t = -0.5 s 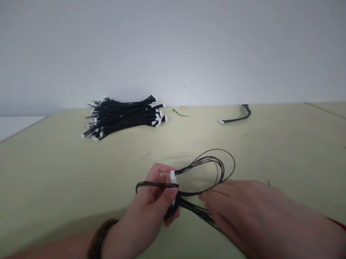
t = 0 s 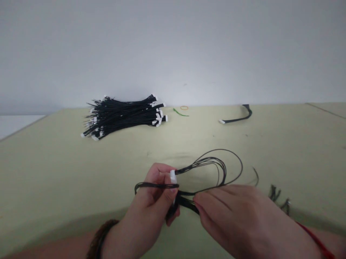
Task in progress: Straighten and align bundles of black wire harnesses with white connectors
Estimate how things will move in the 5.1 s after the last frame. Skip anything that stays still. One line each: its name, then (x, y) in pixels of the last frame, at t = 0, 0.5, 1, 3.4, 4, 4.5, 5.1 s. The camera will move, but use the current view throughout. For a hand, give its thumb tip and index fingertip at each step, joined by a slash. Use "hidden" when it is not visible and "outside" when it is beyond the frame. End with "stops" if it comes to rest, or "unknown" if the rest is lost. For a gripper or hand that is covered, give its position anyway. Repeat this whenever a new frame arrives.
right hand: (211, 212)/(208, 226) (244, 212)/(238, 252) (230, 158)/(223, 172) (209, 212)/(216, 225) (208, 190)/(218, 205) (200, 198)/(206, 211) (242, 116)/(236, 126)

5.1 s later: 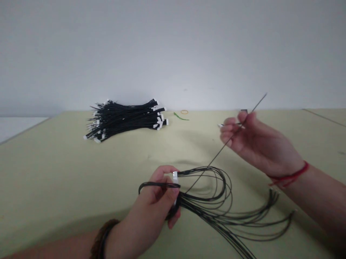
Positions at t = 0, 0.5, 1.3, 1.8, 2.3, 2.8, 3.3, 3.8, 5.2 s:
black wire harness with white connectors: (183, 197) (183, 204) (185, 213) (181, 199) (182, 200) (182, 204) (182, 201) (183, 200) (182, 204)
left hand: (181, 183)/(179, 177) (183, 189)/(182, 184) (184, 196)/(183, 201) (182, 184)/(175, 185) (183, 182)/(176, 181) (181, 188)/(174, 188) (183, 185)/(175, 192) (187, 184)/(181, 192) (183, 189)/(180, 198)
right hand: (239, 122)/(232, 132) (205, 193)/(206, 203) (201, 193)/(207, 207) (199, 174)/(204, 156) (241, 224)/(230, 235) (203, 211)/(202, 226) (204, 212)/(202, 226) (242, 166)/(231, 174) (211, 201)/(224, 216)

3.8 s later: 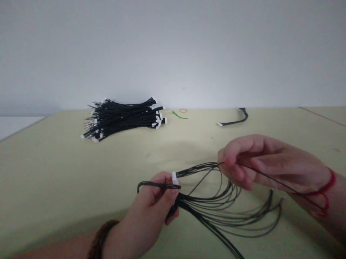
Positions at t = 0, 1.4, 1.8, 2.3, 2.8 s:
black wire harness with white connectors: (182, 199) (181, 203) (182, 204) (185, 208) (189, 216)
left hand: (186, 183)/(180, 191) (182, 188)/(179, 196) (185, 191)/(176, 193) (188, 197)/(176, 192) (194, 205)/(182, 207)
right hand: (240, 164)/(229, 173) (210, 199)/(223, 213) (207, 210)/(220, 226) (208, 209)/(212, 219) (215, 205)/(219, 217)

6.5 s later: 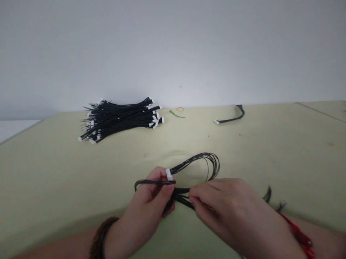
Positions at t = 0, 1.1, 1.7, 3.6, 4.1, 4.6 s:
black wire harness with white connectors: (178, 194) (181, 205) (182, 210) (176, 194) (179, 203) (183, 218)
left hand: (179, 181)/(173, 187) (184, 188)/(176, 199) (189, 196)/(178, 204) (174, 181)/(171, 186) (179, 187)/(174, 196) (184, 203)/(179, 210)

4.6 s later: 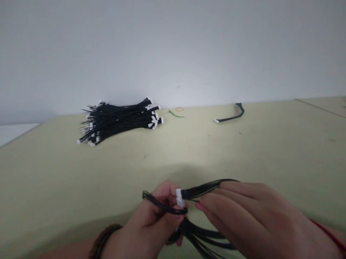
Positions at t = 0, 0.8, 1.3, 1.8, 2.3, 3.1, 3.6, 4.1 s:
black wire harness with white connectors: (187, 224) (178, 199) (180, 200) (180, 201) (182, 208) (186, 218) (187, 222) (179, 200)
left hand: (187, 208)/(182, 214) (177, 185)/(174, 192) (180, 188)/(175, 194) (179, 185)/(176, 194) (182, 192)/(177, 202) (182, 204)/(179, 216) (186, 203)/(181, 216) (178, 185)/(175, 193)
right hand: (217, 221)/(206, 223) (221, 212)/(231, 234) (196, 207)/(196, 217) (268, 155)/(281, 190) (206, 195)/(210, 200) (200, 202)/(200, 213) (198, 202)/(200, 219) (224, 224)/(214, 237)

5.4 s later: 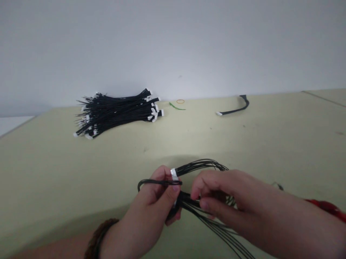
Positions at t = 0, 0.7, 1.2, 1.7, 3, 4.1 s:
black wire harness with white connectors: (183, 198) (183, 194) (188, 206) (194, 224) (183, 198) (192, 215)
left hand: (184, 181)/(178, 189) (184, 178)/(177, 184) (187, 187)/(181, 198) (195, 203)/(189, 213) (188, 185)/(178, 193) (190, 196)/(186, 208)
right hand: (208, 201)/(200, 211) (238, 212)/(241, 236) (250, 172)/(241, 183) (241, 228)/(216, 215) (203, 206)/(202, 220) (211, 202)/(213, 214)

